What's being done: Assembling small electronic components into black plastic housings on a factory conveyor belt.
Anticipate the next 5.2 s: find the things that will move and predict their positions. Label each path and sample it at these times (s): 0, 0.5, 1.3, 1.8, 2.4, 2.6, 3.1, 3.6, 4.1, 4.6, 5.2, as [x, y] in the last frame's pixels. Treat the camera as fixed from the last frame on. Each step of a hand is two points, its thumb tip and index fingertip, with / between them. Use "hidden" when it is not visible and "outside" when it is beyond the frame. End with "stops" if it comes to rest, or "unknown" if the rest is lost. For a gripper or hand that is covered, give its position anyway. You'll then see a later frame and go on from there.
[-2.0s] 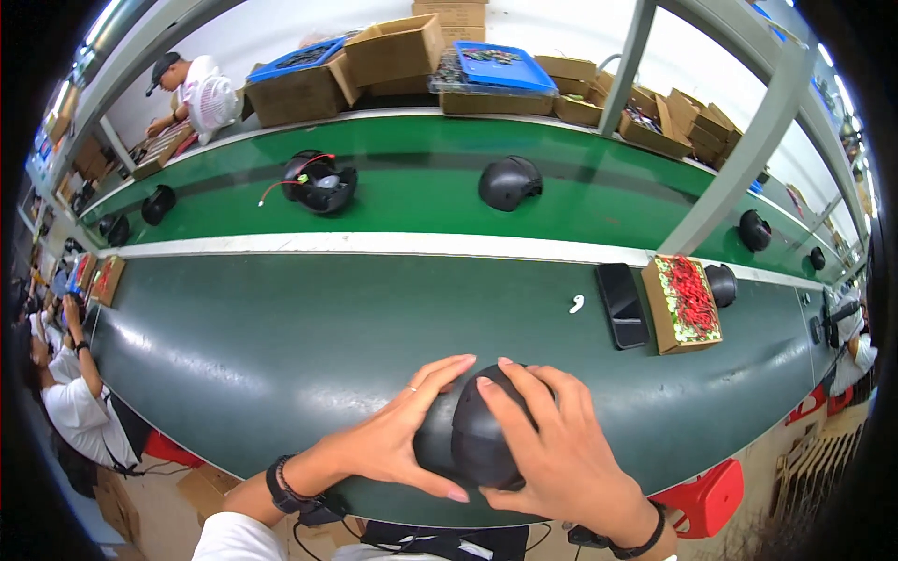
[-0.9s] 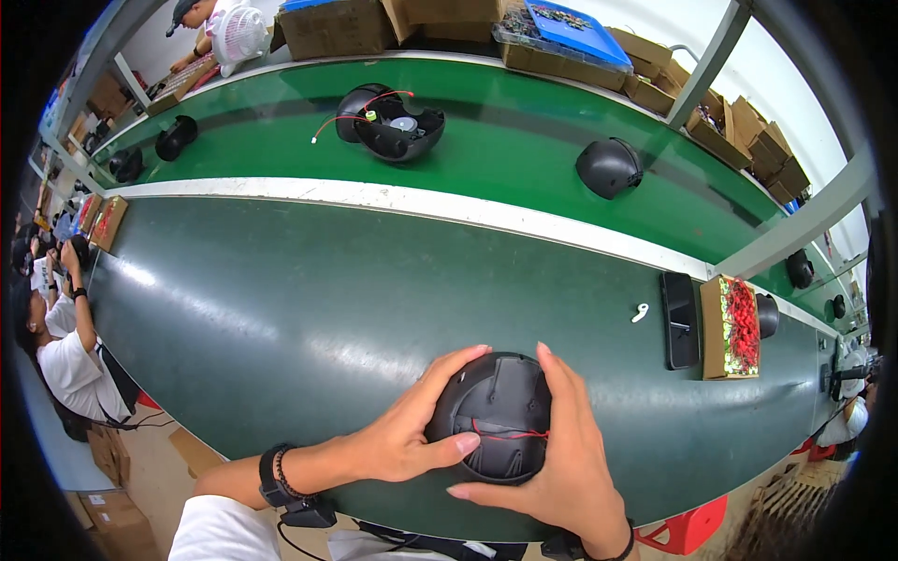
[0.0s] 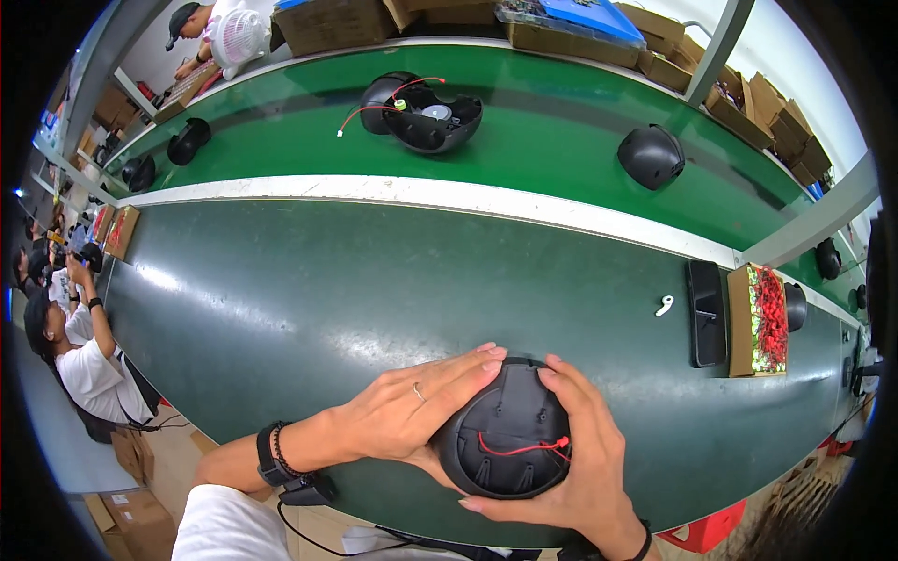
black housing half with speaker and red wires: [477, 432] [482, 431] [529, 404] [515, 450] [507, 468] [506, 475] [509, 483] [516, 476] [522, 482] [517, 501] [535, 496]
black housing cover half: [536, 432] [547, 433] [486, 367] [538, 373] [522, 402] [522, 408] [524, 419] [584, 454] [585, 485] [575, 491] [591, 480]
left hand: [477, 471]/[497, 361] [475, 483]/[516, 373] [485, 463]/[480, 329] [489, 465]/[465, 313] [481, 464]/[484, 371] [481, 501]/[495, 383] [481, 507]/[510, 398] [491, 495]/[579, 423] [500, 504]/[554, 410] [529, 465]/[565, 423] [555, 468]/[587, 417]
right hand: [471, 489]/[548, 374] [488, 497]/[559, 365] [495, 469]/[576, 366] [484, 468]/[611, 428] [494, 498]/[559, 368] [491, 500]/[553, 378] [488, 513]/[561, 379] [542, 513]/[617, 392] [532, 543]/[609, 434] [511, 547]/[594, 439] [528, 539]/[608, 432]

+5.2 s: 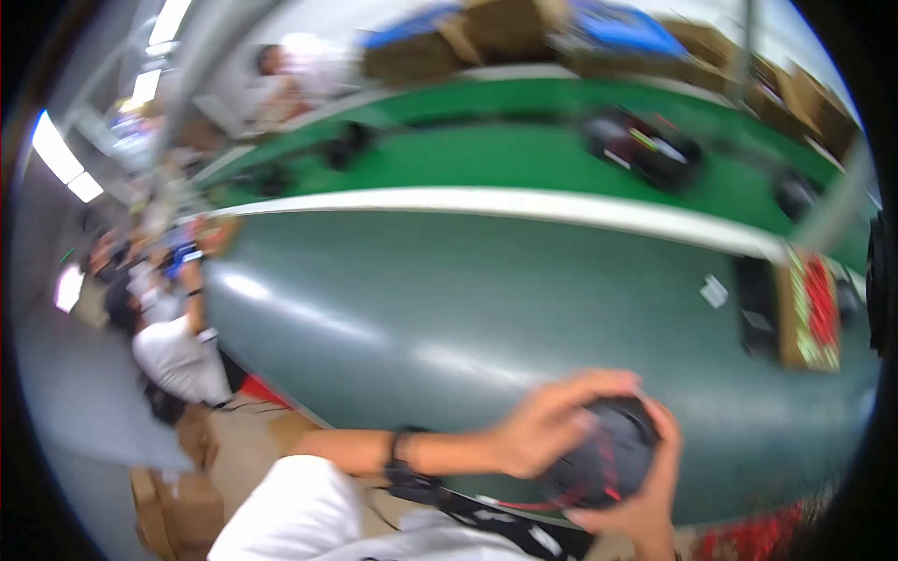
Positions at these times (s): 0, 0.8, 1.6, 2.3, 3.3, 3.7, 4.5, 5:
black housing half with speaker and red wires: [578, 460] [598, 432] [582, 459] [558, 453] [554, 454] [552, 453] [548, 455] [545, 448]
black housing cover half: [630, 449] [644, 406] [607, 407] [603, 424] stops
left hand: [595, 423]/[630, 387] [601, 366]/[634, 357] [570, 482]/[617, 361] [557, 500]/[606, 392] [565, 499]/[614, 366] [568, 496]/[615, 360] [563, 465]/[547, 428] [556, 467]/[544, 439]
right hand: [567, 511]/[651, 406] [599, 468]/[676, 395] [637, 507]/[729, 382] [561, 474]/[625, 371] [574, 467]/[640, 374] [584, 459]/[646, 365] [573, 475]/[658, 385] [558, 482]/[652, 396]

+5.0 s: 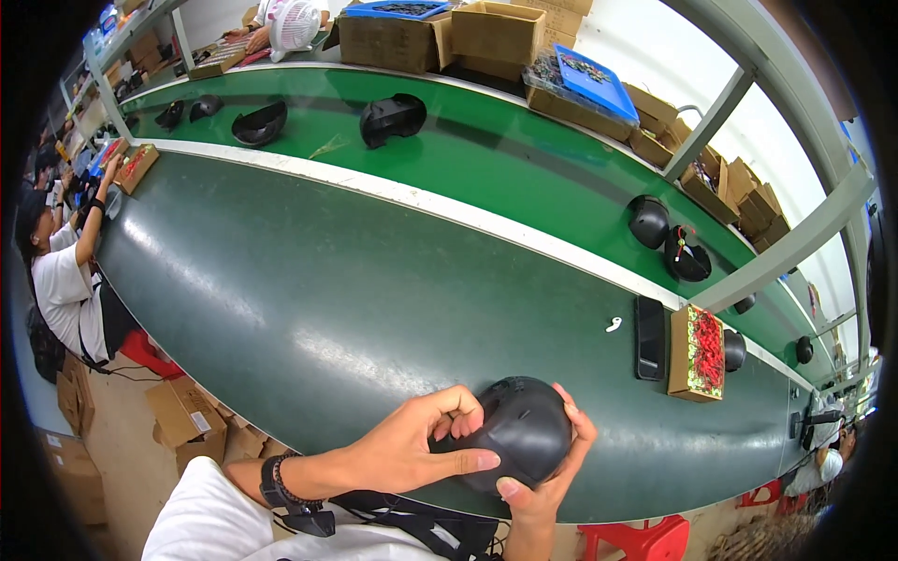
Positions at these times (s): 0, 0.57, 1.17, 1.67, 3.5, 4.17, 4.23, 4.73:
black housing half with speaker and red wires: [485, 446] [483, 443] [308, 303] [243, 227] stops
black housing cover half: [529, 425] [527, 422] [341, 297] [274, 231] stops
black housing half with speaker and red wires: [688, 258] [688, 258] [688, 258] [688, 258] [531, 393] [518, 396] stops
left hand: [492, 464]/[477, 438] [473, 489]/[536, 404] [336, 366]/[298, 250] [259, 264]/[210, 195] [488, 370]/[509, 340] [457, 398]/[459, 372] [457, 399]/[457, 376] [480, 409]/[479, 398]
right hand: [491, 479]/[572, 405] [489, 452]/[548, 380] [345, 352]/[340, 239] [629, 228]/[667, 203] [521, 395]/[579, 322] [484, 400]/[508, 353] [490, 398]/[511, 356] [494, 408]/[533, 355]

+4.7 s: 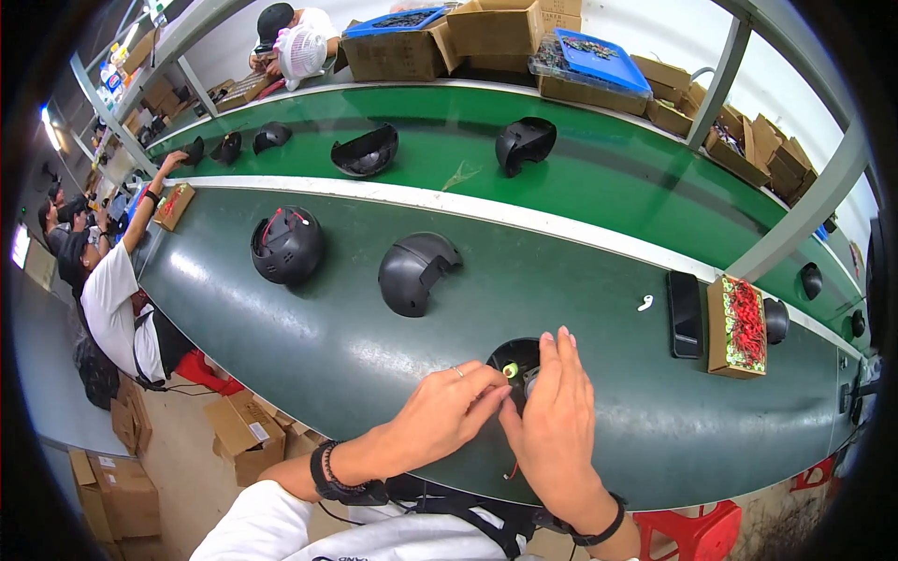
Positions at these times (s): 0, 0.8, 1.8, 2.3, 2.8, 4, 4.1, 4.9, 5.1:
black housing half with speaker and red wires: [521, 373] [554, 370] [551, 318] [507, 319] [332, 344] [484, 364] [477, 362] [508, 328] [561, 207]
black housing cover half: [417, 272] [417, 272] [417, 272] [417, 272] [417, 272] [527, 371] [522, 369] [550, 339] [600, 216]
left hand: [503, 395]/[501, 384] [522, 380]/[540, 321] [525, 331]/[516, 263] [463, 302]/[462, 273] [338, 307]/[342, 295] [494, 338]/[513, 312] [490, 324]/[519, 314] [494, 282]/[525, 277] [474, 251]/[497, 237]
right hand: [518, 393]/[551, 337] [533, 382]/[583, 328] [558, 366]/[563, 359] [478, 394]/[483, 388] [458, 318]/[414, 256] [544, 357]/[535, 314] [539, 357]/[531, 317] [494, 383]/[579, 303] [545, 257]/[621, 201]

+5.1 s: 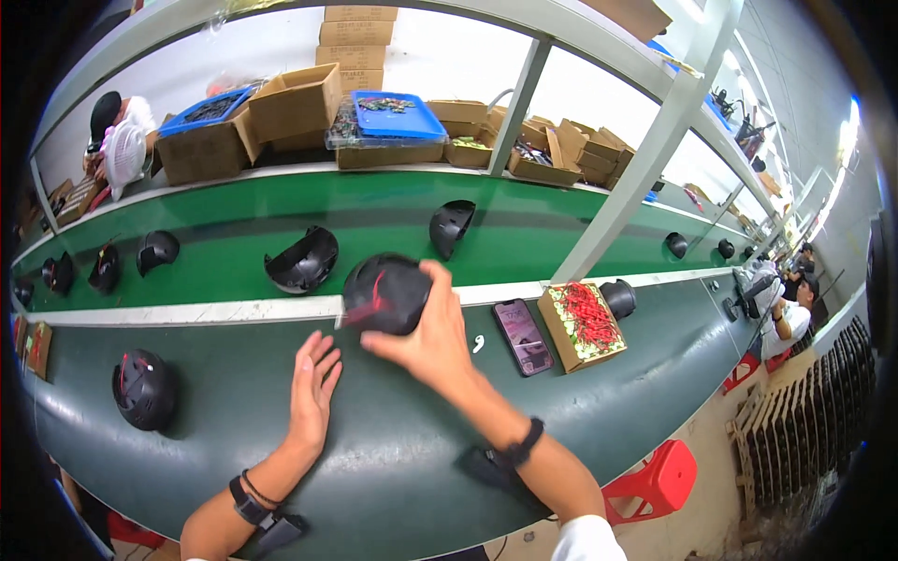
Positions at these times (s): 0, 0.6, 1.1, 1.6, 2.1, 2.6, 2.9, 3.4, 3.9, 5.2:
black housing half with speaker and red wires: [133, 390] [133, 390] [133, 390] [133, 390] [153, 401] [214, 524] [218, 511] [254, 524] [394, 494] [385, 486]
black housing cover half: [159, 390] [159, 390] [159, 390] [159, 390] [142, 374] [191, 477] [175, 397] [136, 413] stops
black housing half with speaker and red wires: [369, 296] [515, 292] stops
black housing cover half: [407, 295] [542, 290] stops
black housing cover half: [450, 227] [450, 227] [471, 234] [286, 343] [299, 345] stops
black housing cover half: [300, 262] [300, 262] [316, 264] [163, 469] stops
left hand: [306, 356]/[325, 332] [346, 379]/[339, 351] [343, 296]/[327, 280] [195, 410]/[144, 387] [171, 416]/[123, 367] [249, 523]/[151, 487] [247, 521]/[159, 477] [285, 535]/[209, 473] [378, 499]/[353, 481] [363, 489]/[348, 435]
right hand: [371, 341]/[428, 265] [423, 245]/[466, 196] [470, 265]/[481, 263] [315, 398]/[303, 363] [279, 461]/[272, 401] [191, 485]/[157, 438] [153, 399]/[160, 364] [294, 532]/[223, 480] [394, 511]/[406, 446] [396, 531]/[434, 454]

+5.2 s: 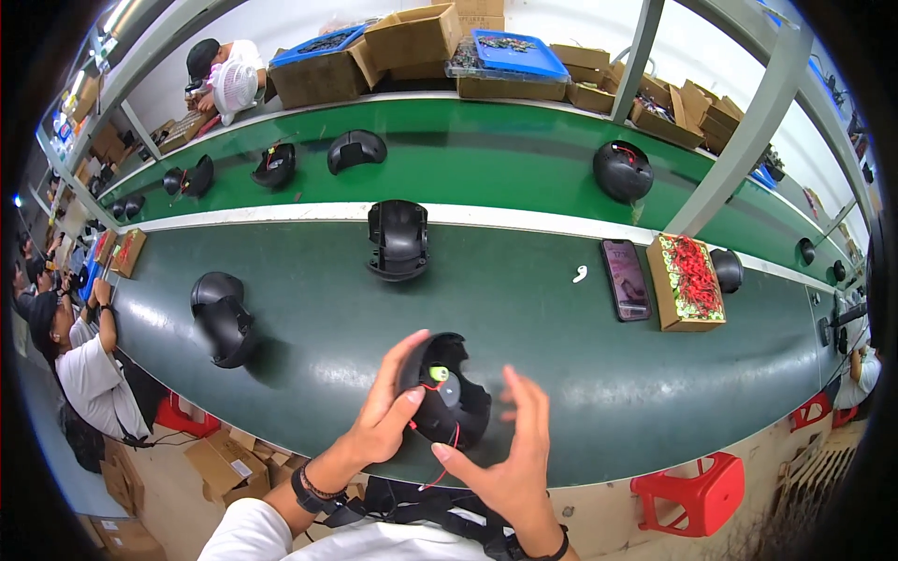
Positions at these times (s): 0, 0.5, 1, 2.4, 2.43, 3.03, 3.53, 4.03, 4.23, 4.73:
black housing half with speaker and red wires: [445, 391] [409, 381] [387, 368] [372, 375] [370, 375] [348, 352] [370, 355] [392, 356] [399, 363] [398, 358]
black housing cover half: [397, 240] [397, 240] [397, 240] [397, 240] [397, 240] [412, 246] [419, 333] [430, 332] [447, 344] [455, 338]
left hand: [421, 391]/[425, 334] [404, 404]/[365, 338] [346, 370]/[341, 332] [321, 364]/[352, 346] [315, 362]/[351, 341] [340, 316]/[349, 297] [363, 314]/[372, 287] [385, 327]/[401, 296] [393, 337]/[413, 303] [396, 340]/[414, 301]
right hand: [440, 446]/[506, 371] [448, 429]/[456, 420] [390, 450]/[397, 442] [363, 457]/[356, 440] [362, 460]/[354, 442] [419, 237]/[431, 196] [455, 360]/[482, 274] [426, 411]/[461, 313] [441, 399]/[462, 305] [464, 413]/[467, 312]

